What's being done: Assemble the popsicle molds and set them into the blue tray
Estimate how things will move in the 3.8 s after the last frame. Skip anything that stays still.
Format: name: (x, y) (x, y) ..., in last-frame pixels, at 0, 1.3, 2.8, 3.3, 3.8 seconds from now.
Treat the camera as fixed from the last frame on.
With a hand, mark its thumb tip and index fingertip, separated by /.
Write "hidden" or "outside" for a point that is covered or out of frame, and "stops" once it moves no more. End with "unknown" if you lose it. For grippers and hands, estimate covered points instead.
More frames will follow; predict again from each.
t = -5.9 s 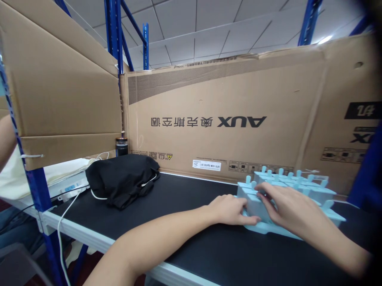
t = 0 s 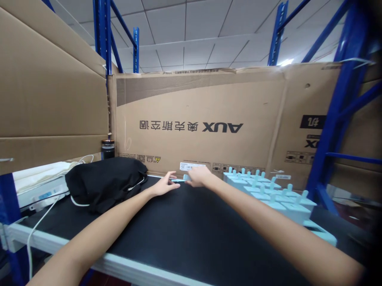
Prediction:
translucent popsicle mold cup: (190, 178) (189, 179) (167, 178) stops
translucent popsicle mold cup: (297, 216) (297, 216) (294, 216) (257, 193) (224, 173)
blue popsicle stick lid: (297, 204) (297, 204) (294, 205) (252, 184) (217, 166)
left hand: (179, 185)/(177, 173) (181, 185)/(181, 183) (162, 180)/(163, 173) (159, 176)/(158, 174) (166, 180)/(165, 175)
right hand: (187, 183)/(191, 178) (193, 185)/(191, 178) (287, 214)/(297, 218) unknown

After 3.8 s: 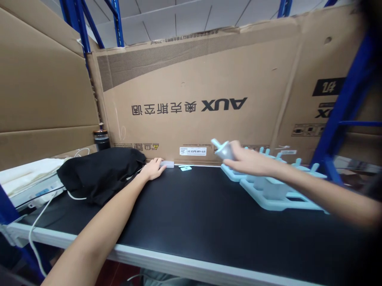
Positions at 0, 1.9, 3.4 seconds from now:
translucent popsicle mold cup: (227, 153) (196, 165) (168, 171)
blue popsicle stick lid: (220, 146) (204, 171) hidden
right hand: (227, 160)/(233, 153) (198, 174)/(201, 170) (174, 176)/(171, 169)

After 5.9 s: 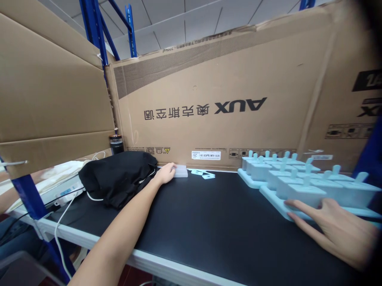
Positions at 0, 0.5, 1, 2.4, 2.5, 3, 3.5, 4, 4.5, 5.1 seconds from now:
translucent popsicle mold cup: hidden hidden hidden (217, 166) (216, 163) (214, 164) (210, 161) (200, 171) (191, 172) (178, 179)
blue popsicle stick lid: hidden hidden hidden (209, 162) (208, 160) (208, 167) (203, 163) (199, 178) hidden hidden

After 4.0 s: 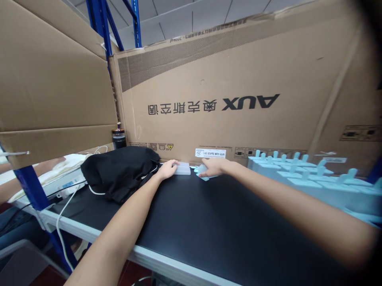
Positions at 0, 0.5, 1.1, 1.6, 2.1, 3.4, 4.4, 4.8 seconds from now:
translucent popsicle mold cup: (204, 168) (195, 169) (181, 176) (185, 178) stops
translucent popsicle mold cup: (298, 191) (298, 191) (298, 191) (298, 191) (298, 191) (305, 196) (303, 193) (296, 179)
blue popsicle stick lid: (302, 179) (302, 179) (302, 179) (301, 176) (299, 173) (304, 176) (301, 174) (296, 157)
left hand: (176, 166)/(179, 165) (176, 163)/(180, 165) (177, 167)/(180, 164) (177, 168)/(180, 164) (180, 164)/(181, 163) (193, 159)/(194, 160) (299, 217)/(298, 207) (299, 218)/(295, 204)
right hand: (200, 176)/(204, 165) (195, 176)/(193, 167) (184, 181)/(181, 175) (213, 172)/(208, 165) (302, 169)/(302, 170) (289, 176)/(289, 168) (286, 176)/(283, 169) (289, 155)/(297, 142)

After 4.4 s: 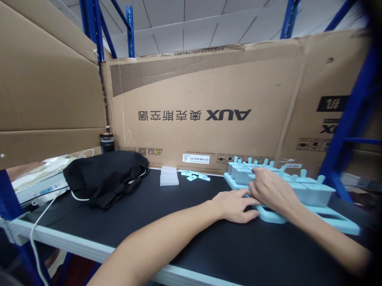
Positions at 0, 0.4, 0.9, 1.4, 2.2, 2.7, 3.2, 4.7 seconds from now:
translucent popsicle mold cup: (267, 193) (260, 181) (209, 192) (201, 180) (198, 177) (173, 167) (158, 160) (167, 166)
blue popsicle stick lid: (267, 177) (261, 163) (209, 169) (206, 176) (205, 174) (198, 175) (191, 177) hidden
left hand: (263, 214)/(263, 205) (263, 215)/(261, 203) (224, 192)/(208, 171) (212, 178)/(210, 179) (207, 183)/(201, 170) (179, 159)/(176, 161) (151, 151)/(153, 159) (160, 163)/(162, 166)
right hand: (255, 179)/(253, 173) (255, 161)/(261, 150) (206, 169)/(202, 164) (211, 174)/(206, 174) (203, 173)/(197, 172) (201, 170)/(200, 171) (194, 173)/(196, 172) (174, 167)/(174, 169)

